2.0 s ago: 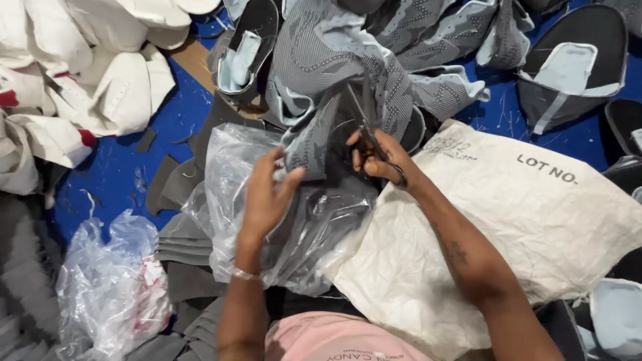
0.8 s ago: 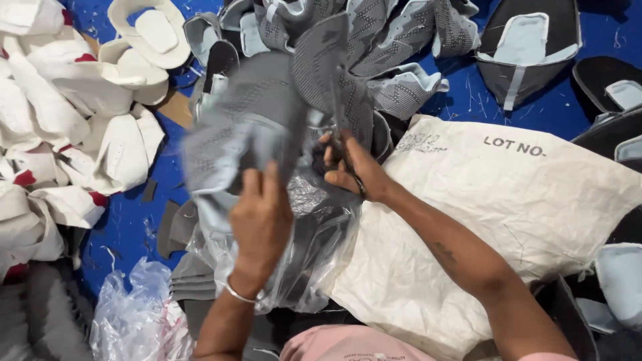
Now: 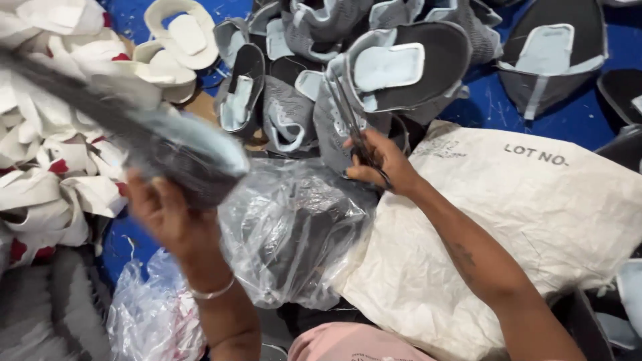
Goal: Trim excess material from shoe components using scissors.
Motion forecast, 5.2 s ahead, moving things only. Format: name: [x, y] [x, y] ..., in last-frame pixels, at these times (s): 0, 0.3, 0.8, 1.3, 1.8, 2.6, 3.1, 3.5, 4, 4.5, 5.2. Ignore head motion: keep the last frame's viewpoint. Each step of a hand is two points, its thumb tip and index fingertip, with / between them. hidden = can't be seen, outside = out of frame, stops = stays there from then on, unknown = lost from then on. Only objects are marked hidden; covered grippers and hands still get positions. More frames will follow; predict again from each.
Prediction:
metal scissors with black handles: [357, 135] [397, 112] [397, 101] [382, 109] [363, 145] [366, 138] [396, 109] [382, 109] [365, 140] [363, 125] [358, 131]
gray knit shoe upper with light blue lining: [140, 130] [336, 158] [336, 143] [331, 160] [304, 144] [319, 147] [313, 157] [330, 151] [306, 124] [296, 127] [298, 148]
left hand: [156, 179]/[147, 154] [295, 160]/[311, 159] [302, 188]/[299, 164] [289, 155]/[290, 137] [271, 150]/[276, 135] [253, 186]/[265, 170] [276, 137]/[290, 123] [283, 138]/[297, 127] [296, 141]/[295, 128] [290, 148]/[294, 138] [283, 160]/[287, 149]
right hand: [349, 172]/[348, 147] [396, 142]/[385, 132] [375, 131]/[368, 110] [362, 145]/[361, 117] [368, 162]/[372, 136] [373, 155]/[380, 143] [376, 147]/[387, 127] [367, 150]/[362, 129] [350, 169]/[356, 155] [380, 143]/[371, 119] [376, 133]/[362, 114]

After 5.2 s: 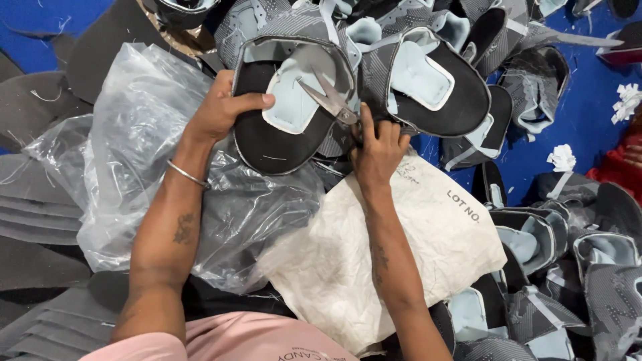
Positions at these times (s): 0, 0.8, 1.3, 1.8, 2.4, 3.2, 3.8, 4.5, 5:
metal scissors with black handles: [346, 115] [342, 124] [349, 119] [360, 111] [341, 120] [328, 120] [323, 120] [323, 114] [322, 121]
gray knit shoe upper with light blue lining: [294, 98] [293, 87] [297, 84] [319, 104] [283, 50] [306, 63] [308, 67] [304, 60] [309, 72]
left hand: [269, 101]/[276, 90] [278, 95]/[273, 79] [292, 102]/[267, 62] [302, 105]/[308, 111] [268, 65]/[274, 61] [263, 73]/[283, 70] [283, 83]/[297, 90] [251, 66]/[281, 70] [274, 73]/[295, 87]
right hand: [359, 127]/[365, 104] [343, 141]/[353, 125] [341, 137]/[354, 125] [344, 134]/[362, 119] [332, 136]/[350, 122] [323, 135]/[342, 119] [330, 140]/[338, 129] [315, 132]/[339, 116] [321, 140]/[334, 131]

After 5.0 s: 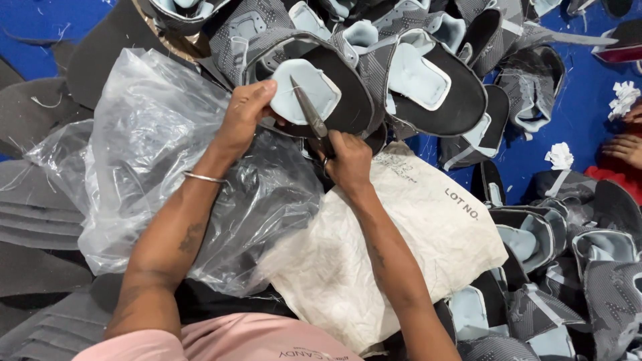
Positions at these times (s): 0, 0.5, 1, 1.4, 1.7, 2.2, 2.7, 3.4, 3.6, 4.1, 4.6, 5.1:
metal scissors with black handles: [319, 128] [322, 126] [316, 126] [338, 121] [381, 114] [367, 112] [374, 117] [368, 107] [411, 115] [360, 122] [343, 124] [415, 115]
gray knit shoe upper with light blue lining: [306, 82] [304, 80] [301, 79] [295, 80] [300, 98] [296, 93] [302, 105] [304, 91] [327, 99] [299, 60] [308, 34] [360, 116]
left hand: [271, 84]/[292, 97] [265, 80]/[281, 91] [263, 78]/[277, 88] [249, 73]/[267, 82] [273, 81]/[264, 58] [316, 134]/[309, 105] [338, 199]/[343, 185] [329, 148]/[323, 115] [293, 109]/[288, 126] [280, 103]/[274, 107] [284, 94]/[280, 95] [348, 176]/[365, 138]
right hand: [318, 148]/[331, 138] [317, 148]/[337, 123] [328, 147]/[331, 121] [324, 144]/[333, 127] [347, 129]/[357, 114] [336, 128]/[346, 114] [337, 133]/[343, 116] [334, 136]/[338, 114] [365, 138]/[365, 109] [336, 127]/[355, 109] [338, 142]/[349, 119] [396, 123]/[388, 102]

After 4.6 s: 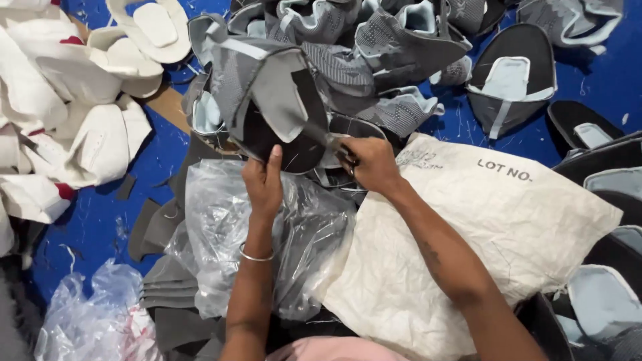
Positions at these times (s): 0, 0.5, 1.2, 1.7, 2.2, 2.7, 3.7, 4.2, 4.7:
metal scissors with black handles: [336, 146] [398, 102] [342, 140] [337, 145] [391, 109] [386, 120] [389, 125] [394, 124] [388, 115]
gray knit shoe upper with light blue lining: [271, 102] [340, 134] [270, 136] [268, 140] [319, 148] [331, 163] stops
left hand: [275, 151]/[276, 152] [356, 187]/[343, 151] [283, 143]/[267, 136] [280, 143]/[268, 134] [328, 187]/[336, 175] [351, 199]/[355, 179] stops
right hand: [342, 162]/[336, 140] [380, 121]/[371, 105] [341, 163]/[356, 130] [337, 162]/[345, 150] [370, 126]/[363, 122] [361, 139]/[358, 137] [365, 137]/[357, 140] [368, 135]/[362, 134] [361, 141]/[362, 130]

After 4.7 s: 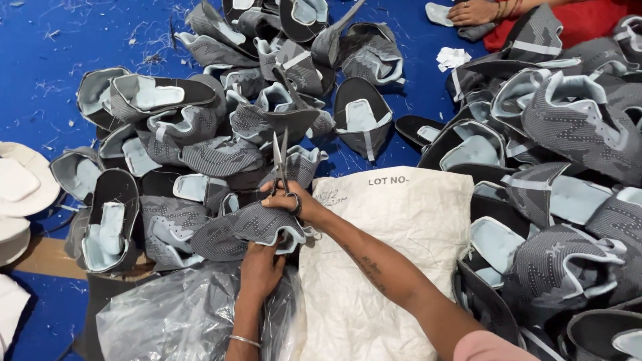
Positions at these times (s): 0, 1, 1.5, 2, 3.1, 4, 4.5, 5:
metal scissors with black handles: [280, 172] [283, 158] [255, 209] [252, 213] [254, 209] [267, 181] [250, 233] [253, 230]
gray knit shoe upper with light blue lining: [251, 231] [225, 206] [186, 234] [189, 236] [199, 240] [168, 219] [191, 213] [196, 212]
left hand: [282, 258]/[278, 237] [207, 235]/[205, 221] [162, 248]/[164, 241] [164, 248]/[166, 240] [166, 248]/[167, 237] [193, 244]/[177, 230] [203, 244]/[183, 223] [204, 246]/[186, 224]
right hand: [266, 202]/[264, 193] [275, 176]/[268, 171] [273, 217]/[258, 200] [269, 223]/[256, 206] [272, 213]/[258, 198] [268, 206]/[270, 200] [274, 229]/[265, 253] [278, 221]/[271, 251]

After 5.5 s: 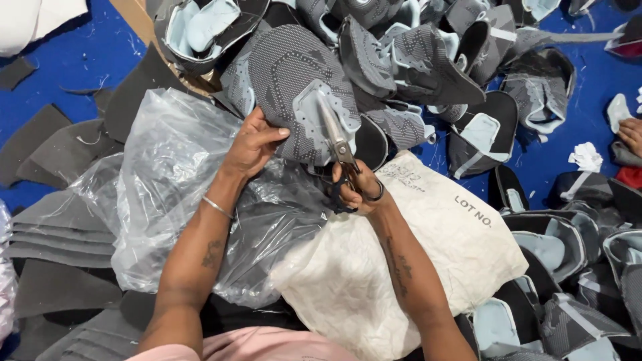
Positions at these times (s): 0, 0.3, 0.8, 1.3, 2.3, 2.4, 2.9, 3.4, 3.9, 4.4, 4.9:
metal scissors with black handles: [343, 152] [367, 139] [393, 125] [401, 122] [358, 121] [350, 133] [331, 141] [347, 133] [371, 123] [397, 119] [406, 123]
gray knit shoe upper with light blue lining: [304, 95] [309, 100] [301, 94] [327, 127] [278, 84] [266, 82] [270, 87] [279, 93] [281, 95] [318, 109] [355, 142]
left hand: [286, 131]/[290, 97] [286, 132]/[291, 98] [277, 133]/[285, 113] [302, 146]/[304, 149] [277, 111]/[278, 98] [262, 104]/[260, 87] [264, 108]/[265, 94] [258, 106]/[258, 90] [258, 107]/[264, 93] [287, 139]/[280, 100] [310, 162]/[333, 122]
right hand: [359, 167]/[335, 179] [360, 176]/[350, 168] [368, 147]/[375, 145] [366, 142]/[371, 123] [368, 147]/[372, 123] [367, 157]/[360, 128] [337, 161]/[340, 135] [337, 151]/[348, 142] [347, 138]/[366, 130] [388, 138]/[374, 129] [399, 148]/[381, 122]

